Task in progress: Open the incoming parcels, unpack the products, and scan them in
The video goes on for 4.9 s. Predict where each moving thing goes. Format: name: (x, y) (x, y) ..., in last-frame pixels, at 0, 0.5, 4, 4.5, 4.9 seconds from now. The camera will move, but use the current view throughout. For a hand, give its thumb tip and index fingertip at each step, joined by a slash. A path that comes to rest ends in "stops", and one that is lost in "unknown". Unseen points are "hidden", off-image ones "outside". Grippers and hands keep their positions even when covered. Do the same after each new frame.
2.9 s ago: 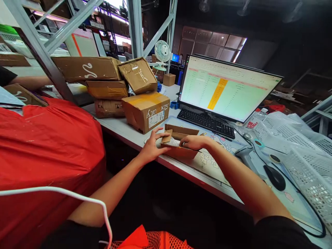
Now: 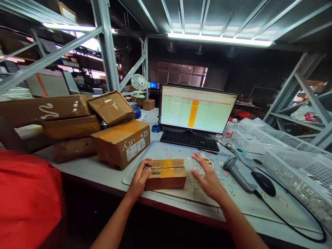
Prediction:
small cardboard box with yellow tape: (165, 174) (163, 172) (170, 149) stops
yellow tape dispenser with clear tape: hidden hidden hidden (112, 96) (135, 75)
right hand: (195, 166)/(193, 156) (209, 150)/(208, 144) (176, 172)/(180, 178) (174, 152)/(177, 165) (166, 102)/(157, 114)

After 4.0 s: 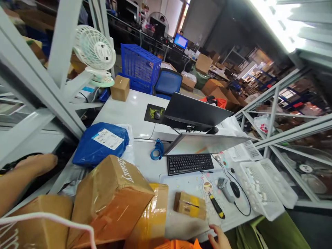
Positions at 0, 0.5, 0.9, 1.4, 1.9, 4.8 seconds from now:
yellow tape dispenser with clear tape: hidden (70, 134) (191, 199) (220, 212) (208, 223) (192, 203)
right hand: (208, 234)/(207, 229) (210, 226)/(208, 226) (219, 206)/(196, 201) (229, 216)/(216, 200) (213, 232)/(211, 211) (197, 208)/(194, 193)

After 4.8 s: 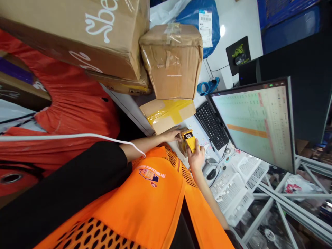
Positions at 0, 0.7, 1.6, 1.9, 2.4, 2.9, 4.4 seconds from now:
small cardboard box with yellow tape: (182, 142) (184, 144) (194, 151) (196, 151) (201, 152) hidden (200, 159)
yellow tape dispenser with clear tape: (189, 141) (189, 143) (193, 154) (193, 156) (185, 152) (186, 165) (191, 165)
left hand: (180, 141)/(186, 133) (180, 145)/(189, 135) (181, 145)/(193, 138) (180, 145)/(190, 142) (178, 149)/(191, 143) unknown
right hand: (190, 146)/(196, 139) (190, 151)/(193, 140) (194, 164)/(196, 153) (192, 165)/(195, 153) (184, 164)/(187, 153) (185, 175)/(189, 165) (191, 168)/(194, 165)

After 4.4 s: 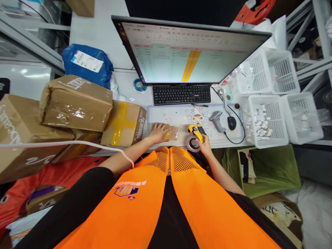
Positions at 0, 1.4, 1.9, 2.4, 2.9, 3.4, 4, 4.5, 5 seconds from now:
small cardboard box with yellow tape: (165, 132) (166, 137) (156, 137) (137, 139) (124, 136) (70, 59) (67, 52) stops
yellow tape dispenser with clear tape: (196, 137) (189, 135) (189, 135) (189, 135) (189, 135) (189, 135) (189, 135) (188, 132) (175, 132)
left hand: (168, 140)/(173, 127) (160, 137)/(156, 130) (149, 142)/(140, 134) (127, 147)/(119, 133) (118, 155)/(101, 125) (10, 158)/outside (61, 171)/(67, 163) (116, 148)/(120, 142) (99, 157)/(103, 150)
right hand: (196, 139)/(200, 133) (175, 133)/(177, 126) (158, 138)/(167, 121) (144, 140)/(155, 118) (137, 137)/(150, 119) (87, 83)/(99, 49) (104, 69)/(109, 60) (185, 133)/(195, 128) (177, 134)/(181, 133)

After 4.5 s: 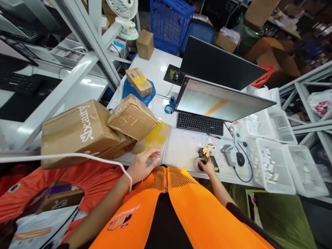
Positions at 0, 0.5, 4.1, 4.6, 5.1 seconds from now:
yellow tape dispenser with clear tape: (202, 160) (198, 156) (91, 83) (91, 83) hidden
brown carton with clear tape and shipping label: (132, 117) (132, 117) (127, 115) (212, 162) (196, 173)
left hand: (159, 158)/(161, 154) (150, 163)/(153, 157) (120, 83)/(116, 85) (176, 175)/(174, 138) (192, 179)/(189, 176)
right hand: (201, 160)/(210, 157) (200, 159)/(202, 159) (152, 113)/(151, 110) unknown

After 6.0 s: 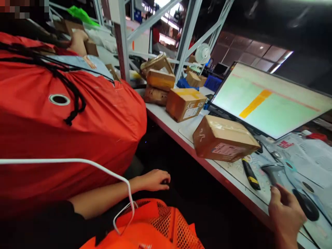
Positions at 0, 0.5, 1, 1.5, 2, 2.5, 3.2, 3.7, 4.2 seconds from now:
brown carton with clear tape and shipping label: (224, 139) (224, 139) (224, 139) (224, 139) (224, 139) (224, 136) (227, 134) (226, 139) (217, 138)
gray barcode scanner: (273, 174) (273, 174) (273, 174) (273, 174) (271, 170) (278, 174) (268, 182) (278, 160) (267, 164)
left hand: (169, 188)/(169, 184) (166, 216)/(163, 220) (177, 200)/(168, 207) (173, 193)/(171, 197) (189, 171)/(187, 173) (219, 127)/(220, 122) (220, 124)/(219, 120) (219, 140)/(216, 118) (202, 142)/(196, 118)
right hand: (273, 188)/(275, 184) (184, 234)/(186, 235) (195, 215)/(204, 232) (296, 185)/(297, 197) (266, 173)/(276, 171) (276, 179)/(277, 178) (272, 187)/(271, 185) (273, 169)/(274, 171) (265, 163)/(273, 163)

